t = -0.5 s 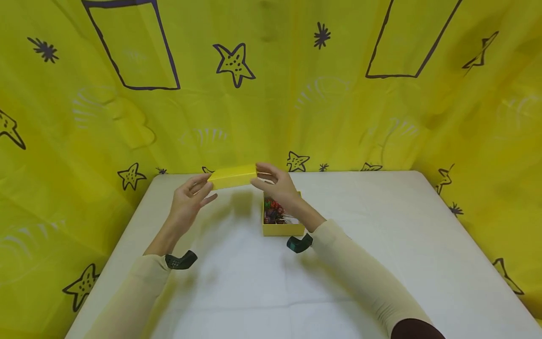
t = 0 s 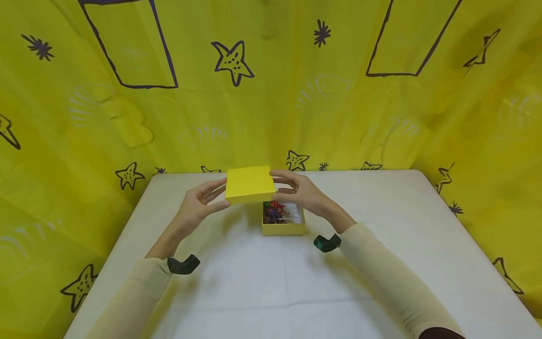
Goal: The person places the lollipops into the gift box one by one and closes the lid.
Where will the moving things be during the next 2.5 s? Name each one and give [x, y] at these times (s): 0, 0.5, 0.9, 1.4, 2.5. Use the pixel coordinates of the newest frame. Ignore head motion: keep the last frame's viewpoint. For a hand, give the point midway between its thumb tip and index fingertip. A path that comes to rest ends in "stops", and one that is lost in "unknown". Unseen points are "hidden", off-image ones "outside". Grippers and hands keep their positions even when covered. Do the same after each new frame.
yellow gift box lid: [250, 184] [267, 193] [280, 199] [284, 202] [283, 207]
left hand: [231, 192] [249, 203] [262, 206] [267, 210] [267, 215]
right hand: [275, 185] [292, 195] [304, 202] [308, 209] [307, 213]

